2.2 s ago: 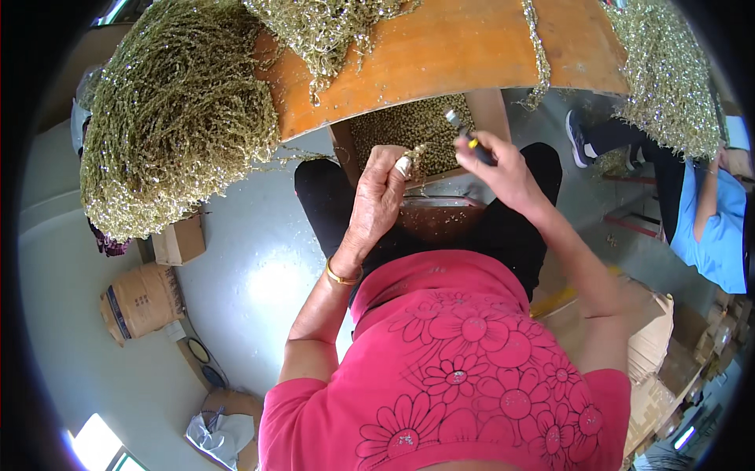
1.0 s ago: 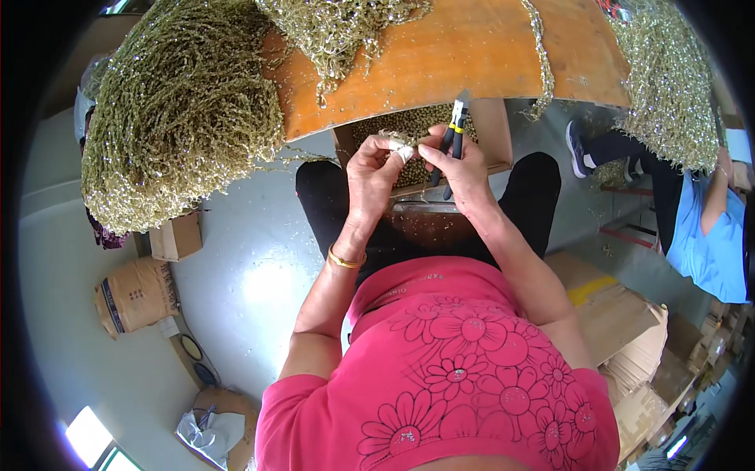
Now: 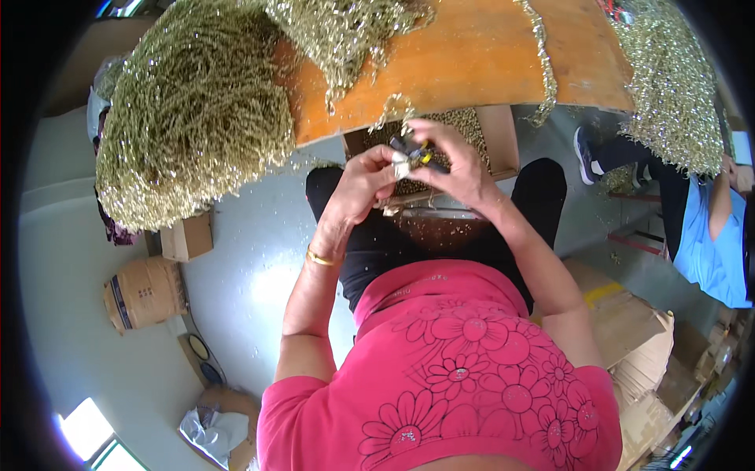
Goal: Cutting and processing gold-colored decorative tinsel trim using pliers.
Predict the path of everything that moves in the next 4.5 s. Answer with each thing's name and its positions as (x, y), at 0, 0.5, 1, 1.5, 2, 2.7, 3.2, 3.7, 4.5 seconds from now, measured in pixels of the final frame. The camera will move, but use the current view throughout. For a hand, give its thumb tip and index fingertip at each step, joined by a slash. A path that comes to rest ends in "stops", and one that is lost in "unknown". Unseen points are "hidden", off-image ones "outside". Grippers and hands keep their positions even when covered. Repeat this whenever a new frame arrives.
black and yellow cutting pliers: (421, 157) (495, 168) (553, 191) (566, 194) (630, 68) (586, 72) (589, 66) (592, 82) (602, 154)
long gold tinsel bundle: (396, 124) (457, 183) (508, 158) (527, 148) (566, 82) (565, 63) (561, 69) (570, 77) (560, 84)
left hand: (402, 166)/(401, 163) (415, 199)/(427, 178) (455, 90)/(464, 93) (476, 72)/(488, 74) (491, 21)/(501, 19) (557, 336)/(558, 311) unknown
right hand: (417, 170)/(421, 137) (484, 191)/(477, 184) (545, 202)/(538, 195) (557, 202)/(552, 196) (617, 65)/(610, 73) (577, 73)/(575, 83) (580, 59)/(574, 75) (585, 75)/(573, 85) (624, 159)/(617, 153)

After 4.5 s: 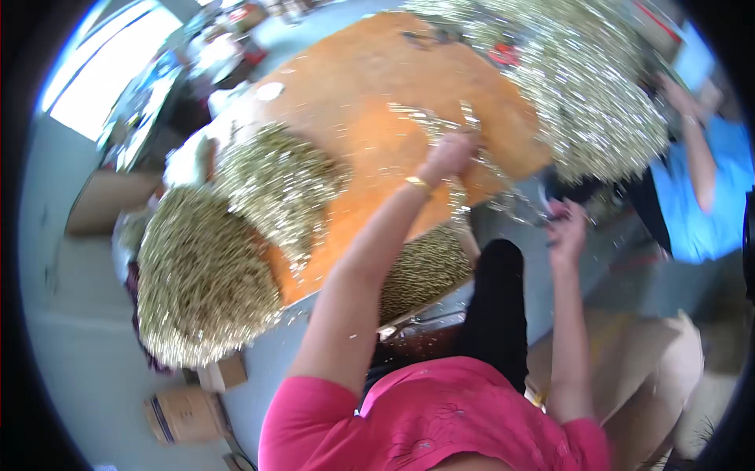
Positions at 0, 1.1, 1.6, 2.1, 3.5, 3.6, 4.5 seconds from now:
black and yellow cutting pliers: (550, 214) (487, 280) (480, 132) (479, 76) (410, 162) (409, 156) (361, 264)
long gold tinsel bundle: (490, 167) (494, 151) (475, 132) (481, 101) (482, 137) stops
gold tinsel bunch: hidden (224, 166) (232, 313) (354, 300) (234, 283) (231, 293) (349, 290)
looped gold tinsel strands: hidden hidden hidden hidden (396, 191) (395, 188) (377, 213)
left hand: (466, 160)/(480, 145) (199, 155)/(200, 148) (172, 306)/(169, 281) (318, 284)/(332, 273) (197, 294)/(201, 288) (197, 299)/(201, 292) (346, 293)/(347, 284)
right hand: (572, 206)/(564, 204) (477, 280)/(470, 276) (477, 142)/(493, 127) (470, 84)/(487, 82) (387, 181)/(386, 182) (381, 173)/(380, 173) (350, 288)/(351, 269)

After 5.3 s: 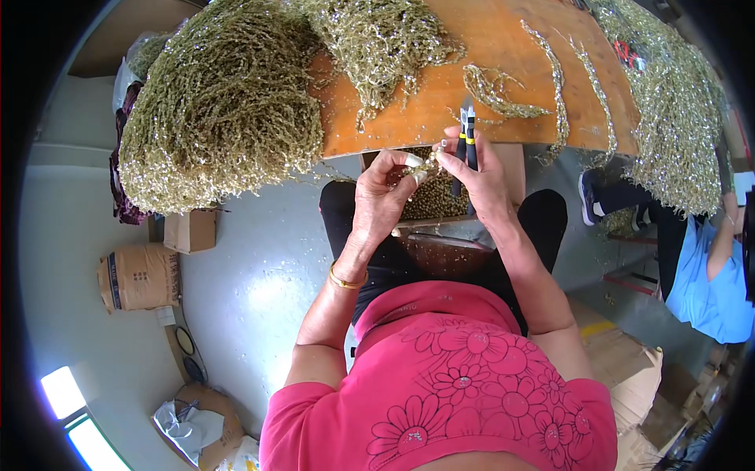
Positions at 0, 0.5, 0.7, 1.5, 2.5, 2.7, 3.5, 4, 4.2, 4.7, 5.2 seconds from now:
black and yellow cutting pliers: (467, 135) (475, 138) (473, 140) (459, 161) (453, 169) (455, 169) (454, 167) (481, 165) (476, 173) (483, 199) (448, 203)
gold tinsel bunch: (427, 170) (425, 176) (432, 183) (432, 178) (430, 183) (429, 187) (436, 185) (426, 177) (418, 180) (406, 167) (388, 198)
left hand: (417, 178)/(415, 167) (409, 170)/(412, 158) (424, 182)/(426, 168) (423, 177)/(417, 168) (422, 179)/(421, 167) (420, 186)/(423, 180) (410, 169)/(429, 185) (388, 188)/(394, 199) (363, 173)/(381, 191) (348, 151)/(369, 154) (349, 140)/(366, 134)
right hand: (443, 157)/(448, 134) (451, 157)/(455, 132) (450, 159)/(452, 134) (435, 176)/(442, 154) (441, 178)/(445, 164) (441, 179)/(444, 165) (455, 180)/(460, 161) (468, 177)/(458, 167) (480, 181)/(461, 173) (475, 200)/(467, 198) (427, 218)/(429, 197)

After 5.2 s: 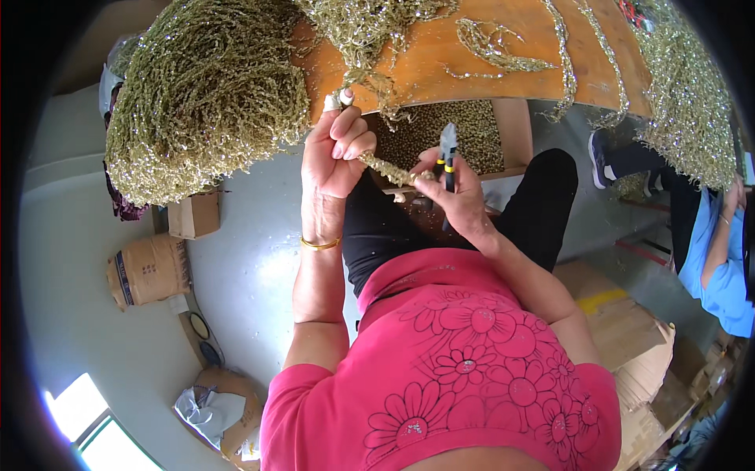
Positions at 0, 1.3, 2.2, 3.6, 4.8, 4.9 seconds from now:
black and yellow cutting pliers: (446, 165) (483, 197) (491, 174) (485, 155) (486, 174) (486, 173)
gold tinsel bunch: (380, 162) (419, 137) (430, 149) stops
left hand: (332, 105)/(348, 97) (421, 150)/(419, 143) (427, 165)/(425, 155) (443, 172)/(445, 158) (435, 174)/(432, 165) (433, 173)/(428, 165)
right hand: (424, 182)/(426, 159) (478, 202)/(457, 196) (489, 170)/(474, 176) (458, 166)/(466, 151) (494, 194)/(505, 157) (496, 195)/(505, 157)

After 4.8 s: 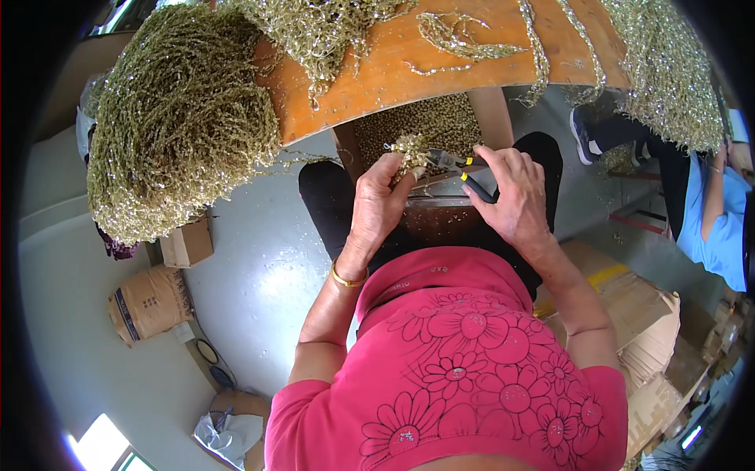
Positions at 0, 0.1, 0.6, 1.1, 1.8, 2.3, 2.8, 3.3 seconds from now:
black and yellow cutting pliers: (465, 170) (465, 169) (500, 133) (461, 141) (461, 170) stops
right hand: (477, 189)/(482, 150) (478, 190)/(482, 150) (507, 151)/(513, 132) (439, 167)/(439, 145) (469, 185)/(473, 154) (474, 186)/(473, 149) (476, 189)/(475, 152) (471, 185)/(473, 159)

